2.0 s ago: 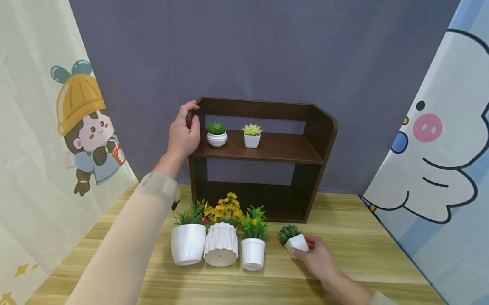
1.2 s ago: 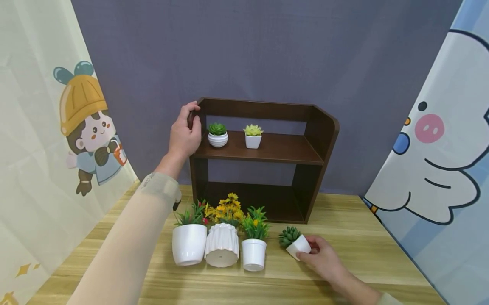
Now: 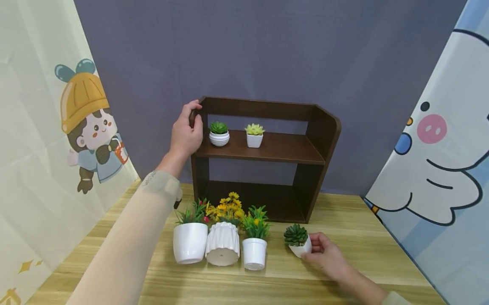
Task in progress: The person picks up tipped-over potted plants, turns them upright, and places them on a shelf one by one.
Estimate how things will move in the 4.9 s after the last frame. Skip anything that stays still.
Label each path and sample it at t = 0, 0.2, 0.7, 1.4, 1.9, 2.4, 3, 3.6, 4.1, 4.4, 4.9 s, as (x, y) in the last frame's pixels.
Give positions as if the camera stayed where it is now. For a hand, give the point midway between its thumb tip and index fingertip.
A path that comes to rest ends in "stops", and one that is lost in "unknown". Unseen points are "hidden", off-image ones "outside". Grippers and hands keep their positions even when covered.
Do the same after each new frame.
dark green succulent in square white pot: (298, 240) (299, 240) (299, 239) (300, 240) (300, 240) (300, 240) (301, 240) (304, 235) (304, 218) (304, 206) (306, 183)
right hand: (307, 249) (308, 249) (308, 250) (305, 251) (309, 250) (305, 242) (304, 243) (308, 238) (312, 222) (310, 214) (311, 192)

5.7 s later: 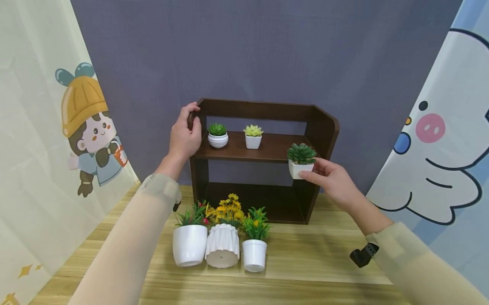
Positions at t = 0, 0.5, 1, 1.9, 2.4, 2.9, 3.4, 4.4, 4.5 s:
dark green succulent in square white pot: (301, 161) (300, 147) (298, 137) (289, 136) stops
right hand: (305, 169) (302, 152) (299, 141) (293, 140) (294, 143) stops

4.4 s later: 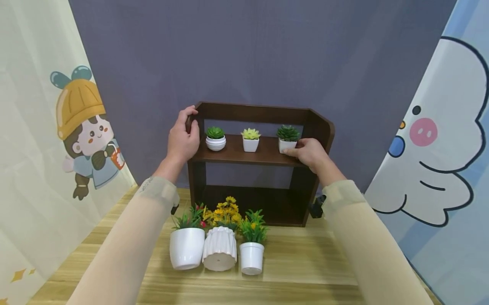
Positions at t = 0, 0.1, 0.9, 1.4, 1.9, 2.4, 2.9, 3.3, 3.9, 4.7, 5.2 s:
leafy yellow-flowered plant in small round white pot: (252, 246) (252, 246) (252, 246) (252, 246) (252, 246) (252, 246) (253, 245) (254, 243) (256, 242) (259, 243) (263, 242)
right hand: (291, 148) (292, 149) (301, 190) (291, 239) (273, 263) (264, 262) (253, 261) (254, 259) (261, 259) stops

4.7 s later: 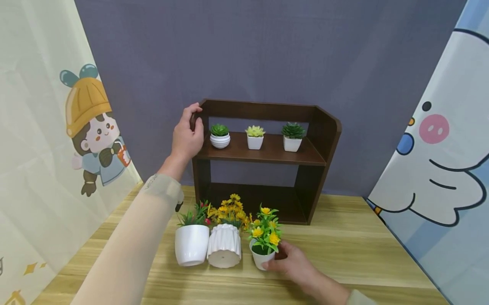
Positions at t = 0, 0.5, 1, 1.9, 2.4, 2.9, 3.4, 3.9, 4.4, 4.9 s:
leafy yellow-flowered plant in small round white pot: (264, 241) (267, 240) (268, 239) (268, 239) (268, 235) (278, 218) (287, 205) (290, 201) (291, 196) (290, 194)
right hand: (268, 258) (268, 257) (269, 257) (269, 257) (271, 251) (279, 234) (286, 220) (291, 214) (292, 209) (292, 208)

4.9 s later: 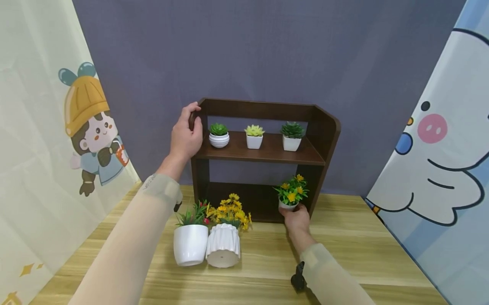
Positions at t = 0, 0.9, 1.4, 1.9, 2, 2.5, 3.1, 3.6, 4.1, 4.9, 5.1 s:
right hand: (291, 207) (292, 206) (291, 209) (289, 218) (288, 220) (281, 229) (266, 240) (254, 246) (241, 245) (229, 240) (228, 241)

